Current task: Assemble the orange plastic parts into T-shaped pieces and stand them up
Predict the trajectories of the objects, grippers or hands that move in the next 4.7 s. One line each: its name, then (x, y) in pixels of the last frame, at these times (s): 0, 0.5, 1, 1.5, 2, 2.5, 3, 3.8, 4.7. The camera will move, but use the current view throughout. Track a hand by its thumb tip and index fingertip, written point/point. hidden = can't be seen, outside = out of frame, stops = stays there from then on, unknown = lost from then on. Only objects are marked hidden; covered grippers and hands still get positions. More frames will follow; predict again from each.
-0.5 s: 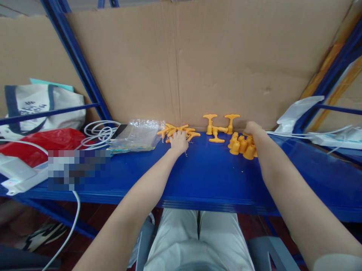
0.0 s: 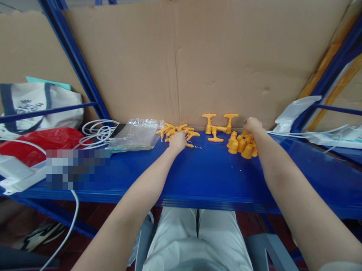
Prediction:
orange bell-shaped plastic base: hidden hidden (239, 104) (237, 117) (230, 128) (223, 133) (214, 135) stops
orange T-handle with metal screw: (187, 145) (190, 144) (188, 144) (190, 138) (195, 136) stops
left hand: (183, 136)/(185, 136) (189, 140)/(188, 139) (185, 143)/(186, 139) (187, 138)/(187, 135) (194, 139)/(194, 134) (196, 139)/(196, 135) stops

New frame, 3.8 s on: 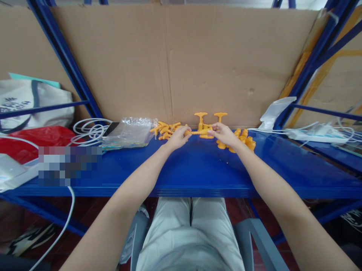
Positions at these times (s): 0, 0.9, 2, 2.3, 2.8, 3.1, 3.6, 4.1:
right hand: (205, 130)/(209, 129) (205, 130)/(206, 132) (204, 134)/(207, 131) (206, 126)/(210, 138) (204, 133)/(207, 131) (205, 127)/(209, 136) (205, 126)/(211, 139) (203, 129)/(204, 126)

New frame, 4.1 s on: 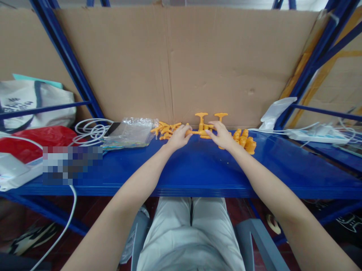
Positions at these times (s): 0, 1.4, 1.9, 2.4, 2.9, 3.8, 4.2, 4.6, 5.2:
orange bell-shaped plastic base: (205, 132) hidden (223, 128) stops
orange T-handle with metal screw: (189, 132) hidden (228, 116) stops
orange bell-shaped plastic base: hidden hidden hidden hidden (222, 133) (222, 133) (222, 133) (224, 126) (205, 142)
left hand: (190, 133)/(191, 131) (191, 134)/(196, 132) (192, 136)/(197, 134) (192, 141)/(196, 143) (192, 142)/(195, 143) (190, 141)/(193, 142) (181, 139)/(183, 136) (179, 139)/(182, 134) (173, 128)/(175, 128)

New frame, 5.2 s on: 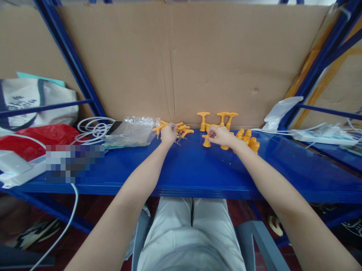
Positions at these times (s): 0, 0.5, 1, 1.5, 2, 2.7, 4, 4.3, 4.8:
orange bell-shaped plastic base: (207, 142) (206, 142) (207, 140) (204, 138) (201, 137) (204, 135) (207, 132) stops
orange T-handle with metal screw: (173, 128) (180, 126) (184, 132) (185, 135) (185, 136) (187, 131) stops
left hand: (174, 128)/(177, 128) (182, 123)/(183, 125) (190, 129)/(184, 139) (188, 138)/(185, 140) (187, 138)/(184, 139) (190, 133)/(189, 124) (190, 135)/(190, 126) stops
right hand: (208, 137)/(206, 135) (206, 142)/(206, 139) (206, 142)/(207, 139) (202, 141)/(199, 135) (198, 140)/(195, 135) (201, 136)/(197, 134) (209, 135)/(207, 125) (207, 128)/(208, 130) (205, 135)/(208, 131)

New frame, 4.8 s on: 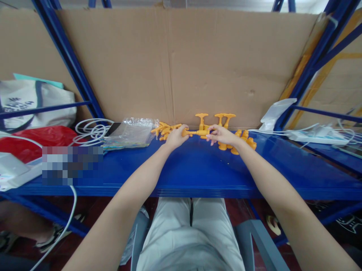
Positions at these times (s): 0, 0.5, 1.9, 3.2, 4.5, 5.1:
right hand: (203, 135)/(206, 132) (203, 133)/(203, 131) (204, 128)/(209, 135) (203, 136)/(205, 133) (203, 137)/(203, 136) (200, 139)/(201, 137)

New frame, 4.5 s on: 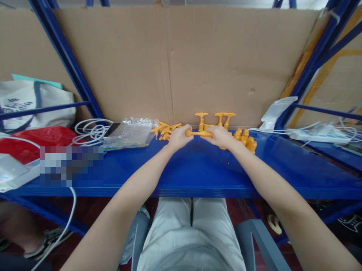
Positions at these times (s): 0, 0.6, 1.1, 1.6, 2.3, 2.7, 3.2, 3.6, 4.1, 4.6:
orange bell-shaped plastic base: (206, 134) (206, 135) (205, 132) (206, 134) (206, 133) (206, 134) (202, 134) (201, 131) (199, 135) (197, 140)
orange T-handle with metal screw: (189, 133) (191, 133) (189, 133) (190, 133) (190, 132) (191, 133) (191, 133) (194, 131) (194, 133) (197, 126)
left hand: (191, 136)/(191, 133) (191, 136)/(191, 132) (190, 135)/(190, 131) (190, 135)/(191, 130) (190, 134)/(191, 130) (191, 135)/(192, 130) (191, 136)/(194, 129) (193, 135)/(199, 126) (193, 135)/(198, 129) (196, 128)/(196, 127)
right hand: (203, 137)/(203, 135) (200, 138)/(201, 137) (203, 135)/(202, 131) (202, 139)/(202, 137) (201, 136)/(200, 133) (200, 138)/(199, 136) (197, 141)/(194, 141) (201, 136)/(194, 134) (199, 140)/(191, 138) (198, 139)/(190, 138)

